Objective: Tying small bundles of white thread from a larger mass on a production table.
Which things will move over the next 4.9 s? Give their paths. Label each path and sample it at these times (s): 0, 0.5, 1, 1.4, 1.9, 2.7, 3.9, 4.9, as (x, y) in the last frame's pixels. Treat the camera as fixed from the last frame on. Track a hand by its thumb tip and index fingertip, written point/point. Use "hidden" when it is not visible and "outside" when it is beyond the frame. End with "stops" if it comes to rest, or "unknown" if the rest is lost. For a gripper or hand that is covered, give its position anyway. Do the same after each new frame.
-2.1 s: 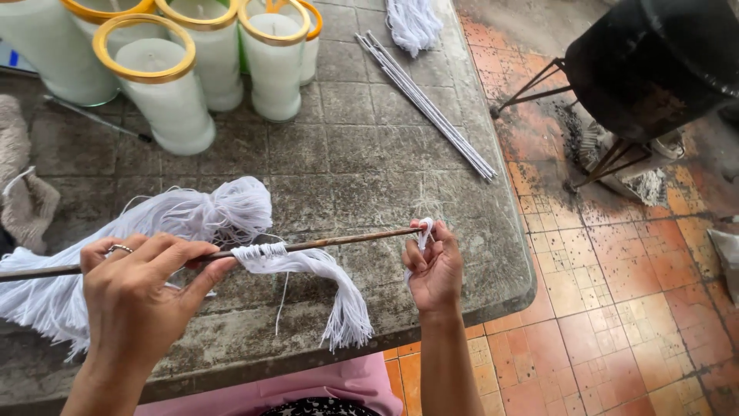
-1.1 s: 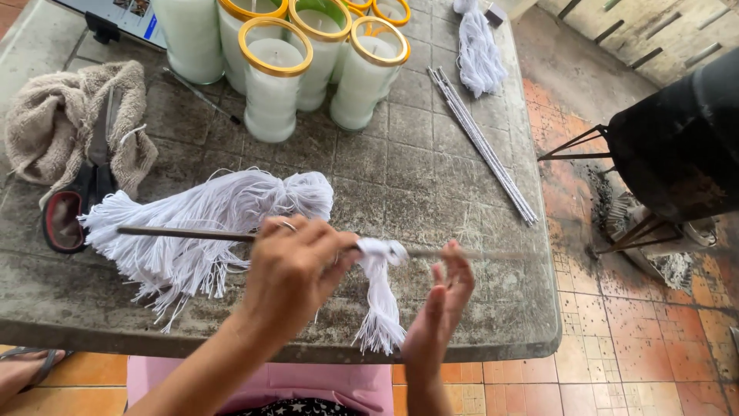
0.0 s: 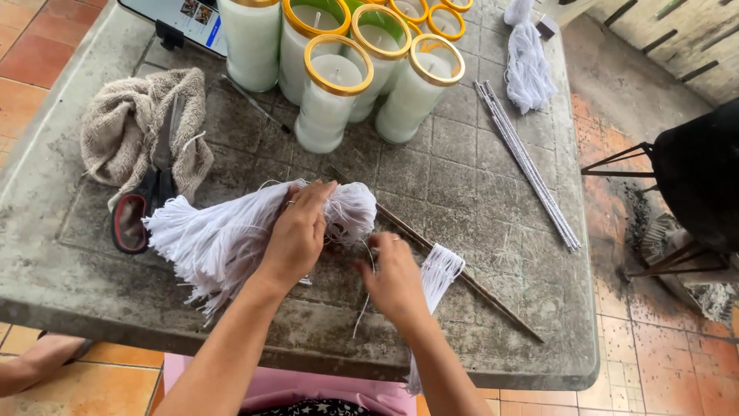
large knotted mass of white thread: (256, 229) (252, 222) (358, 222) (367, 249) (356, 267) (242, 237) (244, 233) (239, 231)
left hand: (322, 207)/(336, 180) (321, 213)/(324, 179) (266, 251)/(275, 218) (357, 285)/(367, 225) (343, 322)/(333, 198) (307, 212)/(314, 199) (307, 219)/(311, 209) (305, 214)/(310, 206)
right hand: (354, 266)/(367, 247) (348, 239)/(353, 203) (459, 207)/(462, 173) (445, 216)/(440, 188) (444, 227)/(446, 194) (353, 223)/(368, 203) (353, 228)/(354, 225) (353, 218)/(355, 218)

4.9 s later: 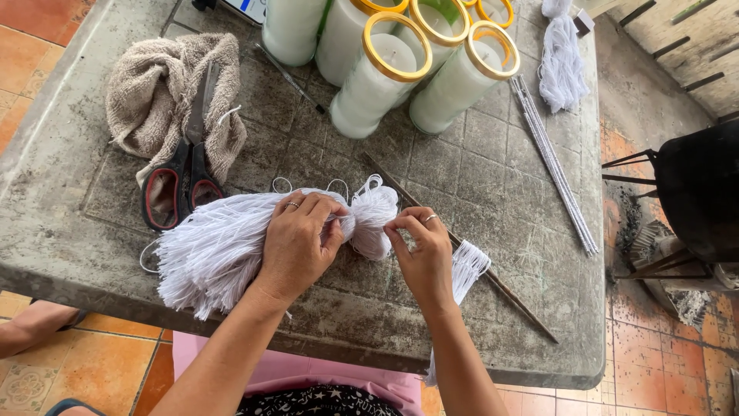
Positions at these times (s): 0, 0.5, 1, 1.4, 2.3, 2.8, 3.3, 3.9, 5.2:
large knotted mass of white thread: (266, 237) (272, 236) (272, 239) (274, 239) (280, 250) stops
thin length of white thread: hidden hidden hidden hidden (432, 354) (412, 298) (382, 299) (410, 308) (421, 322)
left hand: (337, 222)/(343, 214) (376, 230)/(373, 230) (376, 231)/(372, 236) (374, 231)/(373, 230) (460, 281)/(485, 243) (369, 298)/(373, 284) (335, 310)/(332, 298) (324, 327)/(318, 331) (425, 324)/(426, 326)
right hand: (387, 229)/(390, 230) (387, 234)/(390, 236) (378, 239)/(384, 231) (393, 229)/(396, 232) (519, 353)/(530, 352) (521, 295)/(531, 289) (417, 312)/(424, 300) (494, 270)/(507, 263) (430, 316)/(416, 295)

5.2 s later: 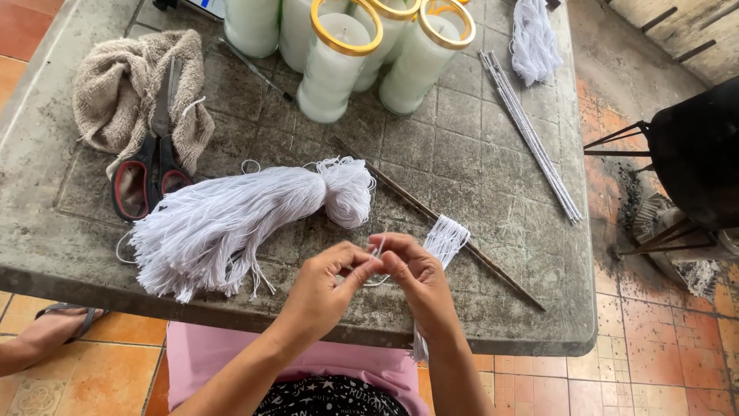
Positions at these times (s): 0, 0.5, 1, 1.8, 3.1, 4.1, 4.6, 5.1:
thin length of white thread: (376, 266) (367, 253) (362, 252) (396, 253) (316, 272) (376, 249) (358, 298) (377, 300)
left hand: (379, 265)/(383, 269) (367, 259)/(372, 246) (365, 261)/(373, 258) (380, 277)/(392, 278) (355, 269)/(364, 265) (373, 241)/(370, 248) (375, 249)/(372, 253) (350, 233)/(355, 244)
right hand: (382, 257)/(372, 243) (362, 274)/(349, 253) (363, 273)/(352, 277) (421, 234)/(414, 231) (356, 277)/(348, 273) (374, 252)/(377, 253) (382, 239)/(375, 248) (378, 243)/(372, 250)

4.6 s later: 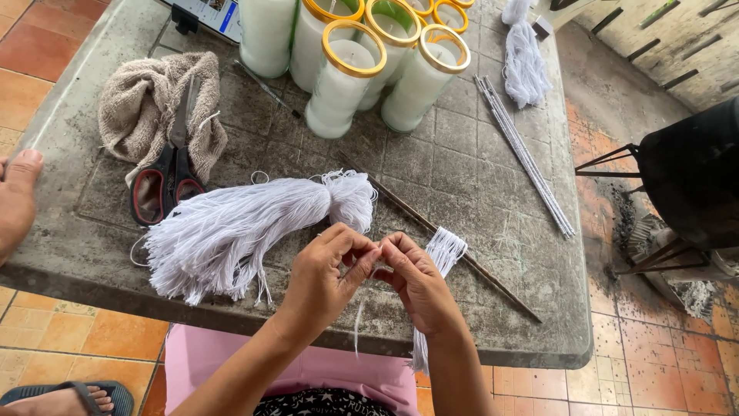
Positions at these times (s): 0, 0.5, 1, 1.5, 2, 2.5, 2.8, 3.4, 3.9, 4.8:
thin length of white thread: (363, 298) (380, 302) (380, 303) (392, 294) (382, 294) (375, 298) (375, 301) (371, 297) (370, 294) (481, 286)
thin length of white thread: hidden hidden hidden hidden hidden hidden hidden hidden (367, 228) (457, 258)
left hand: (379, 251)/(376, 255) (356, 237)/(360, 248) (349, 233)/(353, 245) (356, 239)/(355, 248) (353, 259)/(346, 256) (323, 244)/(326, 242) (340, 223)/(342, 222) (332, 218)/(338, 215) (332, 216)/(338, 206) (367, 289)/(365, 313)
right hand: (386, 244)/(379, 252) (381, 248)/(376, 255) (374, 255)/(369, 258) (379, 252)/(365, 243) (371, 252)/(368, 258) (388, 239)/(371, 241) (349, 228)/(357, 227) (361, 215)/(359, 225) (374, 229)/(376, 233) (540, 230)/(543, 236)

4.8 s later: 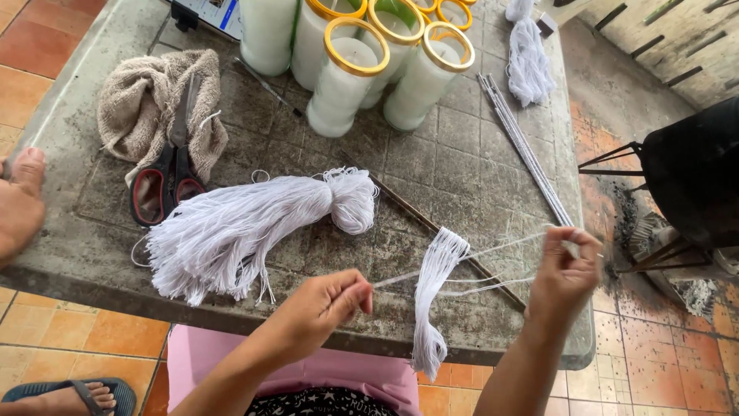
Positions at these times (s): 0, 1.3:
thin length of white thread: (485, 287) (450, 288)
thin length of white thread: (462, 258) (420, 260)
left hand: (370, 289)/(368, 313) (405, 265)/(394, 264)
right hand: (546, 231)/(549, 237) (460, 244)/(450, 231)

